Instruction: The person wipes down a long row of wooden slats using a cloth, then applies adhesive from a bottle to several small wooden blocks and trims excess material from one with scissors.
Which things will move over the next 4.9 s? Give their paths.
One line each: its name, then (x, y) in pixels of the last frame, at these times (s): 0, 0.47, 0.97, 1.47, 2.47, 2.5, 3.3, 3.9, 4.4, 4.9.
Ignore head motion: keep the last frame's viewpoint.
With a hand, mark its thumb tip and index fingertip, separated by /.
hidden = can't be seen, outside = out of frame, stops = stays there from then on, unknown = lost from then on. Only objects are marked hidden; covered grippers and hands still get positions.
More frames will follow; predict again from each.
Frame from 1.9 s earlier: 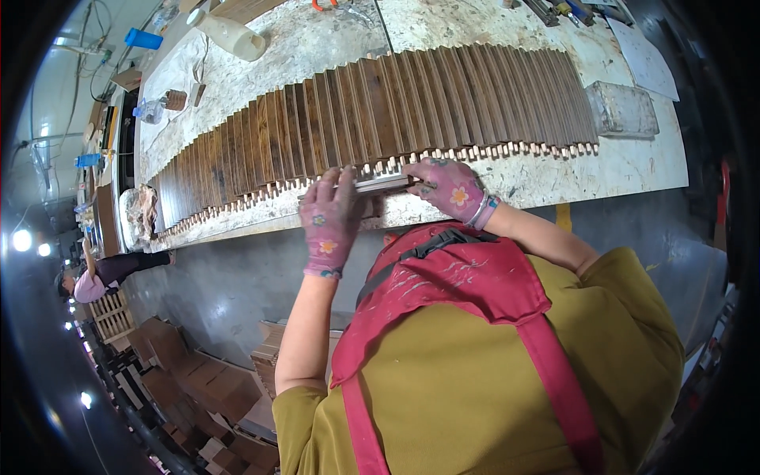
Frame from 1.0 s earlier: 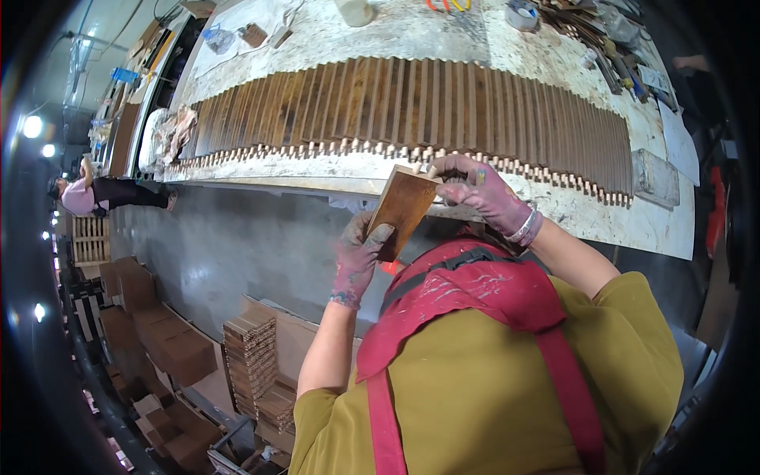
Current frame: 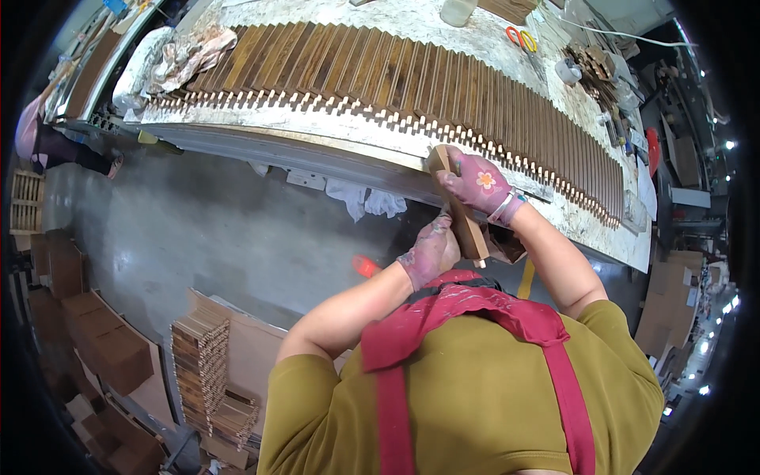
brown wooden slat with dowels: (458, 204) (460, 211) (437, 207) (235, 224) (259, 210) (259, 214) (244, 179) (182, 189) (141, 190) (136, 161)
stained white cloth: (190, 59) (190, 59) (190, 59) (190, 59) (190, 59) (190, 59) (190, 59) (190, 59) (169, 70) (198, 62)
orange and yellow scissors: (524, 44) (524, 44) (524, 44) (524, 44) (548, 30) (545, 19) outside hidden hidden hidden
left hand: (450, 213)/(468, 201) (452, 220)/(468, 205) (421, 214)/(443, 207) (236, 237)/(243, 224) (255, 212)/(261, 206) (255, 214)/(261, 208) (245, 193)/(238, 196) (177, 207)/(173, 206) (133, 212)/(135, 204) (129, 180)/(130, 175)
right hand: (442, 176)/(447, 152) (439, 179)/(452, 166) (426, 169)/(438, 162) (539, 69)/(539, 72) (545, 35)/(544, 22) (548, 23)/(547, 9) (536, 22)/(533, 12) (336, 27)/(319, 18) (169, 67)/(159, 58) (189, 53)/(180, 46)

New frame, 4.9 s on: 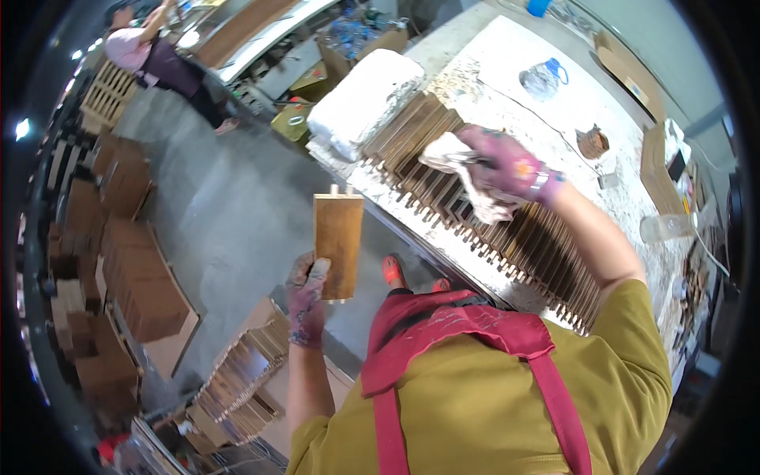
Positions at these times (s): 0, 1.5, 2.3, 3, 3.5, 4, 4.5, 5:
brown wooden slat with dowels: (337, 245) (417, 126) hidden hidden hidden hidden hidden hidden
stained white cloth: (469, 176) (582, 192) (582, 192) (576, 178) (461, 88) (445, 74) (414, 97) (412, 154)
left hand: (322, 267)/(321, 255) (399, 143)/(404, 126) (388, 190)/(372, 164) (412, 195)/(405, 164) (414, 194)/(404, 163) (413, 193)/(403, 162) (408, 203)/(368, 169) (419, 221)/(384, 184)
right hand: (475, 167)/(462, 143) (416, 164)/(419, 142) (448, 140)/(455, 107) (587, 190)/(588, 175) (447, 91)/(442, 84) (435, 89)/(438, 75) (407, 126)/(408, 111) (403, 180)/(397, 163)

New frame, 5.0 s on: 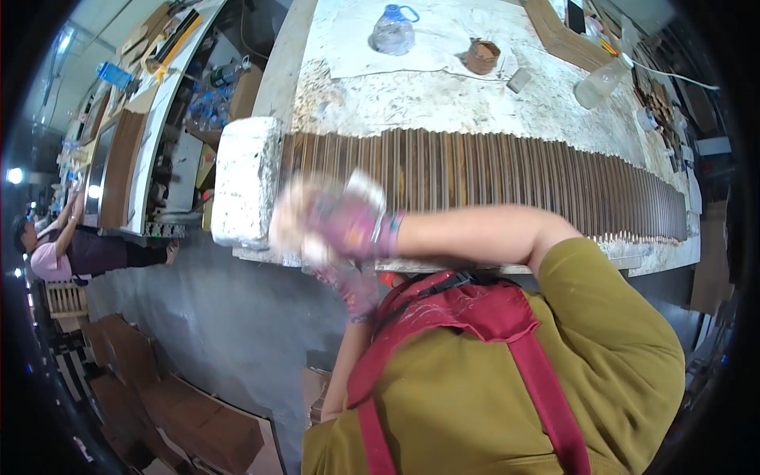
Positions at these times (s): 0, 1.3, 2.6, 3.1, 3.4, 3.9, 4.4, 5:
stained white cloth: (311, 216) (467, 163) (591, 220) (644, 184) (602, 234) (619, 255) (644, 182) (614, 176)
left hand: (365, 254)/(313, 246) (449, 263)/(406, 244) (520, 269)/(522, 256) (568, 276)/(575, 263) (567, 271)/(568, 260) (573, 269)/(579, 258) (584, 260)/(587, 241) (580, 246)/(583, 231)
right hand: (323, 236)/(309, 224) (453, 160)/(434, 142) (558, 194)/(540, 170) (627, 147)/(611, 128) (592, 241)/(576, 232) (611, 238)/(592, 232) (632, 187)/(629, 164) (584, 200)/(577, 197)

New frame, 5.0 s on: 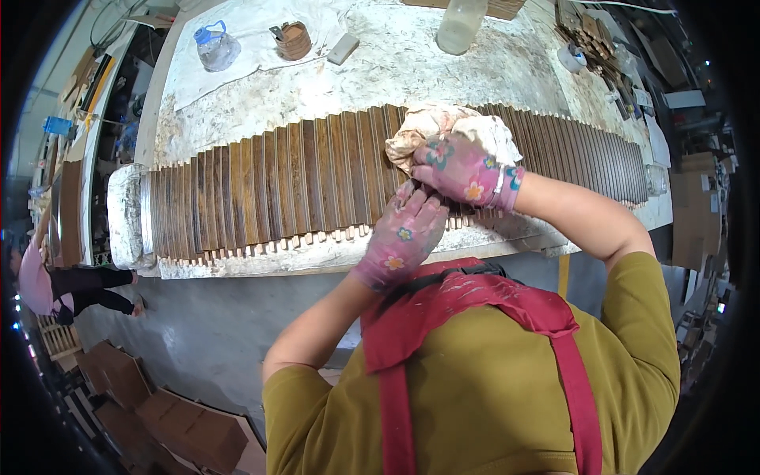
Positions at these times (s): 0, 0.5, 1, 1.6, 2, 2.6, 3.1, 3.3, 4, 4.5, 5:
stained white cloth: (445, 133) (434, 123) (469, 92) (445, 95) (443, 95) (450, 103) (451, 105) (456, 104) (482, 121) (525, 132) (517, 130)
left hand: (438, 230)/(440, 211) (440, 226)/(443, 210) (441, 226)/(444, 210) (438, 202)/(420, 157) (438, 200)/(418, 159) (431, 240)/(427, 251) (430, 231)/(432, 228) (432, 235)/(431, 235) (460, 97)/(438, 66) (482, 84)/(480, 58) (502, 95)/(515, 91)
right hand: (429, 172)/(419, 170) (425, 161)/(428, 158) (447, 92)/(442, 87) (431, 127)/(423, 104) (429, 126)/(422, 104) (431, 110)/(416, 106) (424, 103)/(408, 102) (430, 105)/(409, 90) (499, 85)/(486, 52) (571, 117)/(555, 100) (538, 113)/(524, 86)

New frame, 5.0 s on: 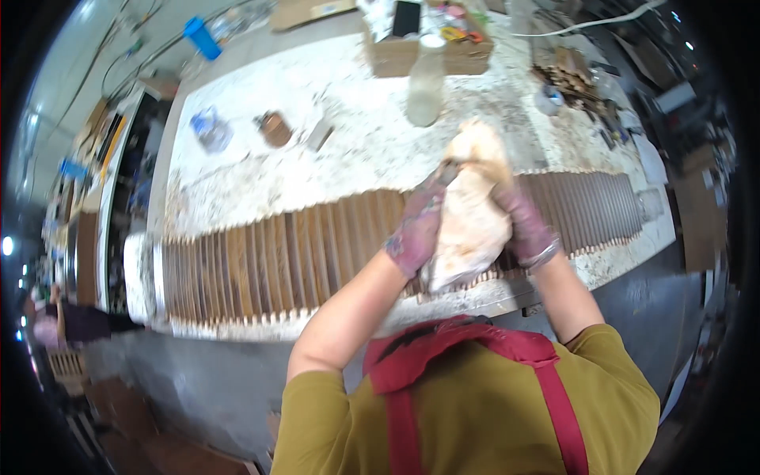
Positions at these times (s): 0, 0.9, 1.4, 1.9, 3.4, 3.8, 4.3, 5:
stained white cloth: (469, 208) (429, 63) (473, 135) (456, 153) (425, 170) (382, 206) (383, 208) (380, 163)
translucent plastic bottle: (426, 83) (438, 96) (444, 103) (403, 97) (374, 95) stops
left hand: (450, 177)/(468, 166) (425, 103)/(408, 80) (396, 106)/(442, 76) (378, 96)/(434, 85) (406, 302)/(405, 284) (407, 288)/(409, 273) stops
right hand: (485, 190)/(479, 157) (422, 74)/(423, 40) (478, 133)/(473, 108) (470, 148)/(452, 130) (440, 179)/(421, 153) (397, 220)/(384, 216) (395, 209)/(389, 209) (400, 169)/(384, 172)

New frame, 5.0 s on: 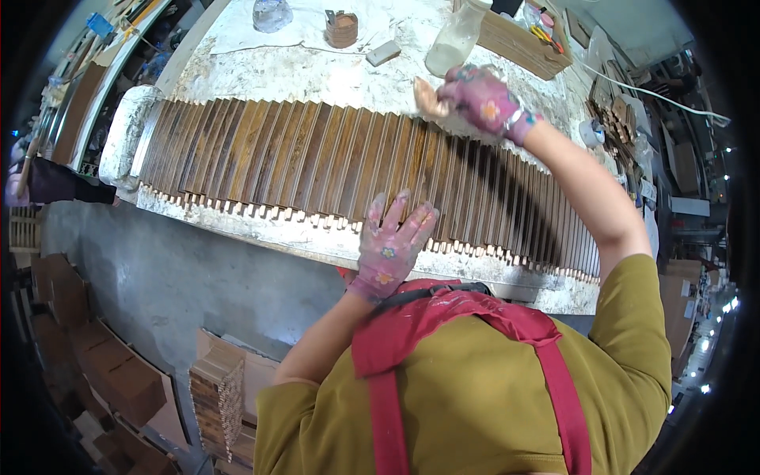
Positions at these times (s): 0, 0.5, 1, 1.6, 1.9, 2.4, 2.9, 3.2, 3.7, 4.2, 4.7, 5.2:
stained white cloth: (437, 101) (486, 93) (507, 107) (489, 156) (460, 182) (495, 207) (535, 183) (554, 205) (552, 212) (561, 187) (556, 171) (585, 181)
left hand: (415, 233)/(431, 216) (411, 237)/(422, 221) (412, 248)/(426, 225) (443, 269)/(474, 253) (442, 266)/(471, 250) (448, 139)/(452, 118) (542, 166)/(536, 135) (553, 230)/(575, 224) (538, 211)/(566, 219) (540, 189)/(561, 188) (539, 167)/(557, 157) (575, 180)/(588, 172)
right hand: (453, 115)/(437, 111) (492, 92)/(475, 68) (506, 100)/(499, 81) (466, 164)/(456, 152) (446, 181)/(430, 167) (467, 225)/(459, 203) (557, 222)/(571, 199) (526, 250)/(557, 236) (526, 244)/(554, 234) (520, 240)/(550, 228) (528, 240)/(559, 230) (555, 224)/(572, 222)

